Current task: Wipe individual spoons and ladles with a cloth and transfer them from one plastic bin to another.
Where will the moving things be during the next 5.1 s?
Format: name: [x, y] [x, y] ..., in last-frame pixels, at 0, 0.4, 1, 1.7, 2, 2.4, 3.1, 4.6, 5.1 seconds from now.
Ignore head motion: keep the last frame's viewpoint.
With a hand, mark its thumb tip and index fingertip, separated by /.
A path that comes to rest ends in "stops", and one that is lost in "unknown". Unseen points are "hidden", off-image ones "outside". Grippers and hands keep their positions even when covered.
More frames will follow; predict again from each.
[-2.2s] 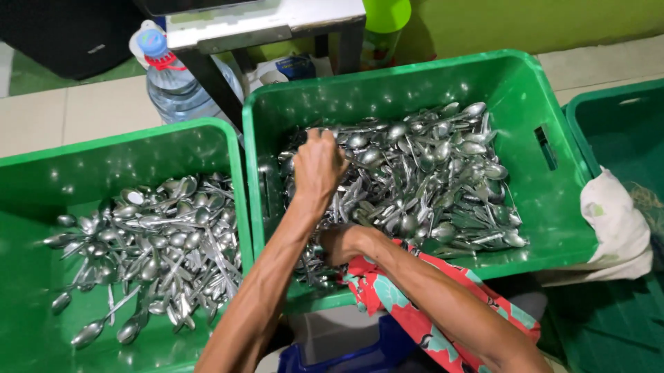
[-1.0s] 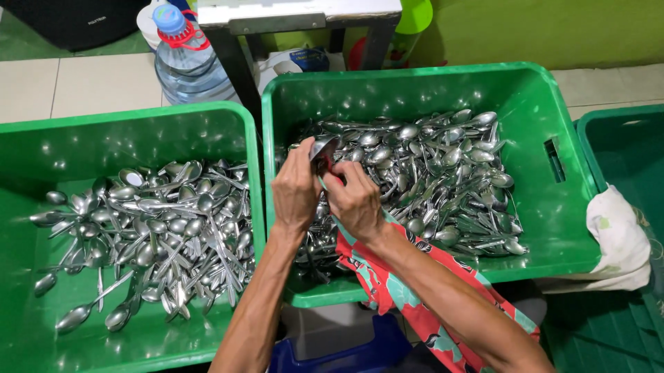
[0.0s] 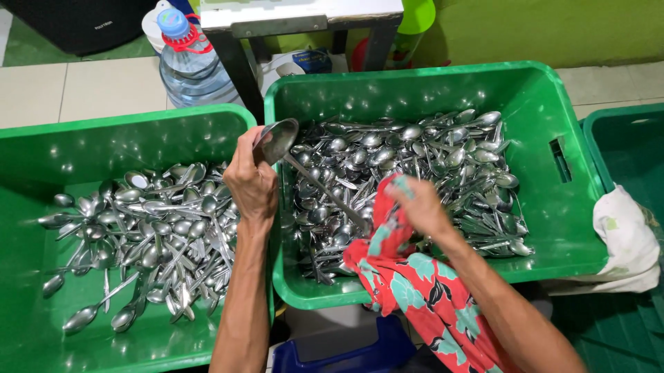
red floral cloth: [415, 280] [424, 255] [389, 254] [405, 278] [406, 271] [413, 273] [418, 289] [412, 283] [432, 247]
steel ladle: [306, 174] [301, 169] [354, 202] [328, 167] [353, 177] [327, 158] [365, 183] [355, 199] [354, 198]
left hand: [251, 148]/[264, 134] [234, 144]/[246, 131] [306, 153]/[324, 143] [284, 117]/[294, 113] [320, 127]/[304, 125] [324, 157]/[339, 153] [363, 181]/[375, 193] [345, 205]/[364, 215] [350, 209]/[364, 211]
right hand: [385, 192]/[396, 207] [446, 138]/[445, 154] [388, 141]/[361, 149] [382, 240]/[389, 253] [415, 247]/[410, 261] [427, 220]/[414, 214] [378, 192]/[372, 178] [373, 165]/[373, 166] [483, 141]/[474, 141]

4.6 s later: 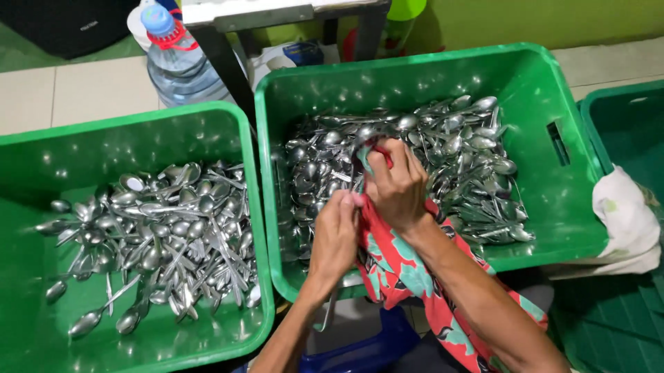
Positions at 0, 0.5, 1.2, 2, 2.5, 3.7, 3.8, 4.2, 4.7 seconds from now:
red floral cloth: [415, 275] [434, 238] [435, 246] [434, 269] [402, 268] [404, 272] [401, 255] [394, 253] [398, 290]
steel ladle: [355, 192] [354, 191] [374, 213] [372, 211] [361, 182] [376, 199] [389, 187] [384, 190] [332, 175]
left hand: [345, 198]/[364, 208] [350, 202]/[364, 203] [371, 231]/[375, 241] [370, 223]/[371, 233] [357, 186]/[368, 206] [378, 210]/[369, 230] [364, 206]/[355, 210] [377, 213]/[365, 247] [311, 122]/[327, 140]
right hand: [373, 157]/[372, 158] [483, 129]/[474, 128] [436, 138]/[417, 140] [395, 165]/[379, 151] [402, 157]/[369, 158] [378, 182]/[370, 178] [388, 173]/[380, 174] [397, 172]/[392, 189] [343, 222]/[345, 254]

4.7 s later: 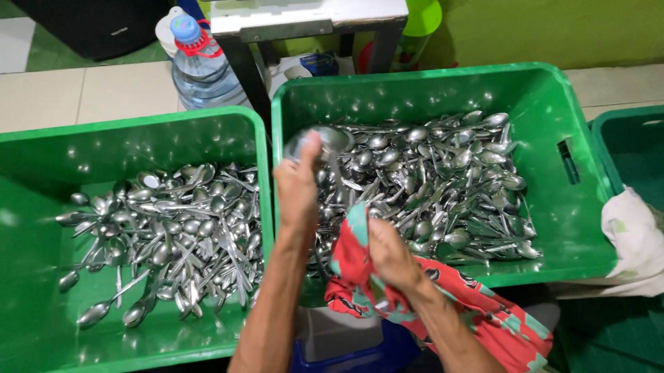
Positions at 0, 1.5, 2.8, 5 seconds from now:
red floral cloth: [399, 295] [424, 259] [412, 278] [614, 336]
steel ladle: [337, 181] [365, 200] [341, 213] [195, 229]
left hand: [318, 131]/[333, 148] [382, 217]/[378, 225] [350, 231]/[360, 241] unknown
right hand: [347, 227]/[348, 259] [440, 213]/[429, 205] [360, 205]/[360, 194] [379, 188]/[380, 153]

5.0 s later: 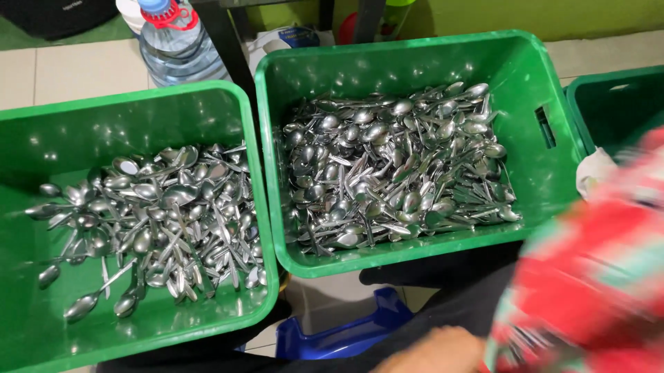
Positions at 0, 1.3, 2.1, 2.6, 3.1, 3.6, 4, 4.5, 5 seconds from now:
red floral cloth: [591, 275] [453, 213] [452, 211] [453, 201] [436, 245] stops
steel spoon: hidden hidden hidden [343, 160] [344, 155] [351, 159] [337, 156] [351, 170] [355, 173]
right hand: [376, 155]/[375, 122] [470, 137]/[458, 126] [475, 126]/[471, 123] [460, 101]/[461, 103] [358, 153]/[358, 147] [380, 131]/[377, 115] [376, 146]/[386, 137] [364, 163]/[366, 134] [367, 155]/[371, 142]

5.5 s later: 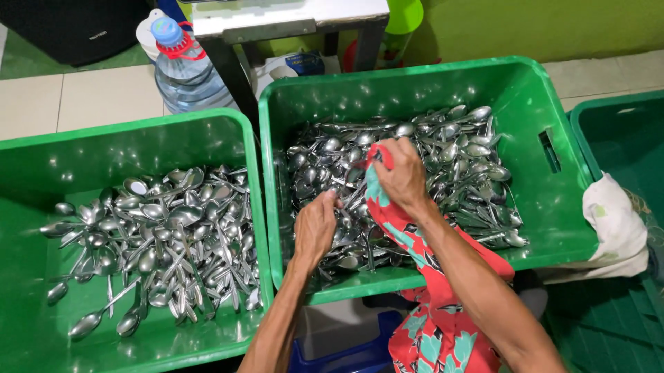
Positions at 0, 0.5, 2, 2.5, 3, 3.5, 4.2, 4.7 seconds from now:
red floral cloth: [431, 269] [432, 276] [415, 259] [416, 260] [423, 259] [425, 271] [426, 276] [423, 253]
steel spoon: [351, 194] [346, 194] [329, 177] [325, 187] [344, 176] [352, 192] [337, 194] [354, 177]
left hand: [333, 197]/[340, 213] [336, 199]/[340, 211] [373, 211]/[370, 215] [349, 184]/[359, 210] [344, 200]/[349, 188] [350, 214]/[358, 209] [344, 212]/[345, 202] [343, 204]/[350, 202]
right hand: [375, 165]/[376, 150] [368, 174]/[357, 162] [370, 165]/[377, 159] [350, 178]/[359, 168] [366, 176]/[370, 159] [362, 174]/[353, 160] [345, 191]/[335, 179] [410, 140]/[407, 154]

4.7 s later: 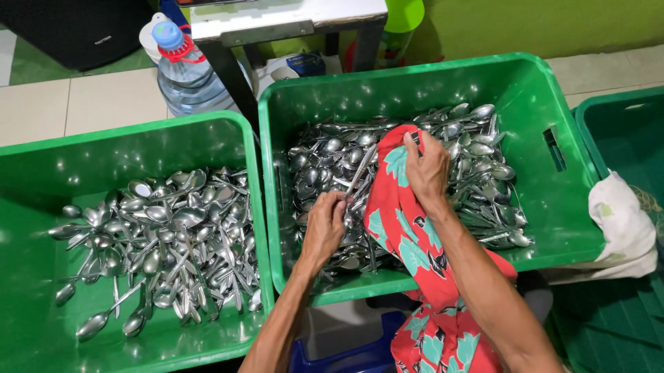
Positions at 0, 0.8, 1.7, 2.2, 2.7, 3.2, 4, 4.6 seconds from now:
red floral cloth: [425, 254] [430, 278] [430, 276] [430, 276] [430, 282] [436, 286] [425, 248] [431, 248]
steel spoon: [355, 178] [324, 185] [333, 198] [311, 184] [341, 191] [337, 192] hidden hidden
left hand: [344, 205]/[351, 203] [329, 189]/[328, 188] [320, 177]/[326, 184] [312, 179]/[333, 184] [337, 195]/[350, 211] [342, 199]/[349, 205] [325, 178]/[321, 165] [347, 200]/[346, 201]
right hand: [411, 139]/[409, 154] [354, 188]/[332, 170] [350, 205]/[356, 211] [356, 205]/[352, 214] [344, 188]/[344, 185] [347, 182]/[344, 179] [423, 118]/[402, 131] [434, 122]/[419, 134]

